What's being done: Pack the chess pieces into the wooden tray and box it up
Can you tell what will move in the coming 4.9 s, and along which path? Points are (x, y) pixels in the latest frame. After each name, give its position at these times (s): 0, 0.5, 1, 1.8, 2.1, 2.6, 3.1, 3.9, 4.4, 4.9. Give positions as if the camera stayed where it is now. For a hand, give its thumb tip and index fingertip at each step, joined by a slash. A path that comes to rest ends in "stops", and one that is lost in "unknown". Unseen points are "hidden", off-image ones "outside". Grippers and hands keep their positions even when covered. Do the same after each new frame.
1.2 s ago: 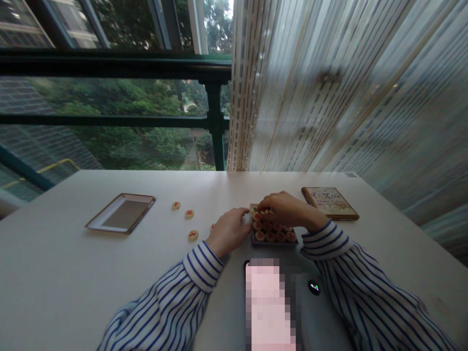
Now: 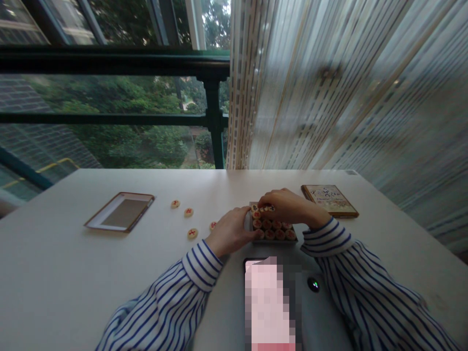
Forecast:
left hand: (261, 234)/(256, 211) (262, 233)/(256, 210) (256, 224)/(253, 208) (245, 210)/(248, 212) (234, 194)/(237, 196) (211, 174)/(212, 174) (190, 196)/(190, 194) (175, 207)/(175, 203) (190, 212)/(190, 205) (191, 212)/(192, 204)
right hand: (263, 211)/(259, 208) (262, 212)/(259, 209) (264, 210)/(260, 207) (268, 204)/(264, 206) (266, 191)/(260, 191) (268, 183)/(261, 178) (263, 190)/(256, 187) (257, 198)/(251, 194) (241, 208)/(235, 206) (213, 211)/(211, 208)

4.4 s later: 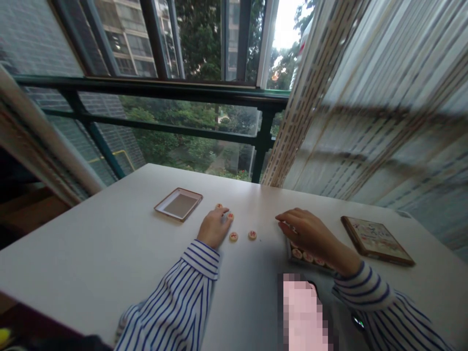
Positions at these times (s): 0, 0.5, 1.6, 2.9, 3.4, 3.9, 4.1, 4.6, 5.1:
round wooden chess piece with red character: (230, 216) (231, 216) (231, 215) (241, 215) (246, 217) (251, 218) stops
left hand: (231, 217)/(231, 211) (232, 218)/(232, 210) (232, 216)/(233, 210) (242, 218)/(241, 209) (248, 222)/(246, 212) (250, 223)/(249, 213) (248, 219)/(248, 214) (250, 220)/(251, 217) (253, 223)/(251, 217)
right hand: (283, 224)/(276, 221) (257, 221)/(253, 217) (254, 223)/(247, 218) (253, 222)/(248, 217) (253, 219)/(247, 218) (253, 218)/(251, 217) (255, 218)/(251, 216) (252, 221)/(253, 220) (256, 217)/(252, 221)

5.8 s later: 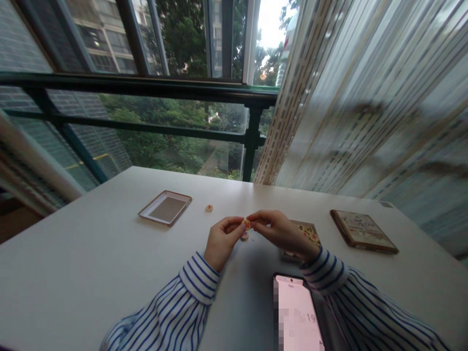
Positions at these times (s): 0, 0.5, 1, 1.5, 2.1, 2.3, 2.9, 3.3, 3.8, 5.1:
round wooden chess piece with red character: (246, 223) (259, 232) (268, 234) (279, 223) (286, 215) (284, 214) (284, 213) (283, 215) (282, 215) (286, 219)
left hand: (248, 225)/(245, 220) (260, 232)/(256, 228) (268, 233)/(263, 231) (280, 221)/(277, 218) (288, 212)/(286, 211) (285, 211)/(284, 210) (285, 211)/(283, 210) (284, 213)/(283, 211) (284, 215)/(283, 212) (277, 223)/(276, 219)
right hand: (251, 224)/(244, 223) (265, 232)/(257, 232) (273, 239)/(267, 236) (283, 226)/(276, 221) (291, 218)/(283, 213) (290, 218)/(282, 211) (287, 218)/(281, 211) (287, 218)/(280, 212) (285, 219)/(280, 213) (287, 220)/(285, 218)

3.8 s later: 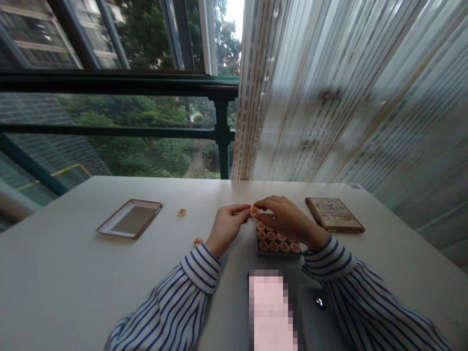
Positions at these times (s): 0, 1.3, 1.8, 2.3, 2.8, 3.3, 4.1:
round wooden chess piece with red character: (254, 211) (262, 213) (262, 216) stops
left hand: (255, 210)/(255, 207) (252, 219)/(252, 214) (252, 221)/(253, 216) (252, 224)/(254, 218) stops
right hand: (256, 214)/(253, 208) (262, 214)/(261, 212) (264, 217)/(262, 215) (263, 218)/(262, 216) stops

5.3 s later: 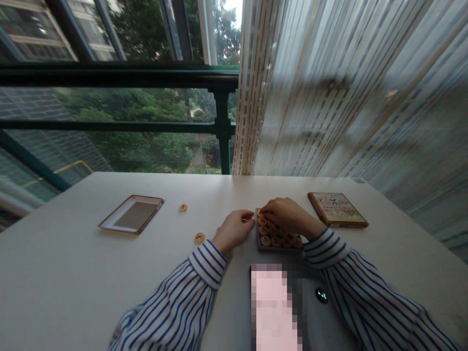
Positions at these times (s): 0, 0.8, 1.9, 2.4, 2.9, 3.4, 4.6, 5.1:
left hand: (254, 221)/(256, 215) (253, 220)/(255, 214) (240, 200)/(239, 193) (227, 238)/(229, 231) (242, 263)/(246, 258) (242, 263)/(246, 258) (204, 237)/(204, 225) (203, 240)/(203, 226)
right hand: (265, 214)/(261, 214) (267, 207)/(263, 206) (297, 223)/(289, 217) (295, 239)/(288, 232) (285, 258)/(278, 256) (282, 261)/(275, 258) (249, 234)/(243, 226) (221, 226)/(219, 223)

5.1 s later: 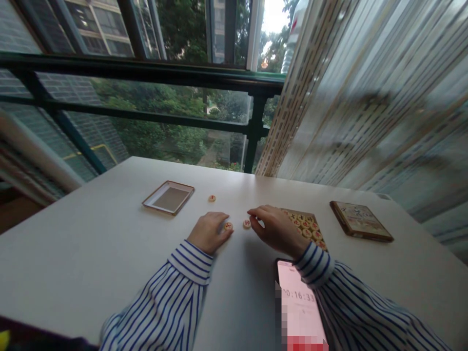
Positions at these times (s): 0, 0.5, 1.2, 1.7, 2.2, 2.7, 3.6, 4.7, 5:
round wooden chess piece with dark character: (228, 226) (228, 226) (231, 222) (234, 220) (239, 221) (241, 220) (279, 208) (305, 196) (302, 197)
left hand: (231, 229)/(230, 217) (230, 229)/(231, 222) (232, 226)/(231, 218) (238, 224)/(235, 215) (246, 225)/(239, 217) (248, 222)/(240, 217) (278, 204)/(272, 204) (304, 192)/(300, 193) (300, 194)/(298, 195)
right hand: (252, 218)/(248, 216) (249, 224)/(244, 222) (252, 222)/(246, 219) (253, 220)/(247, 216) (262, 210)/(256, 206) (274, 208)/(267, 204) (294, 208)/(284, 204) (309, 196)/(299, 191) (307, 197)/(298, 194)

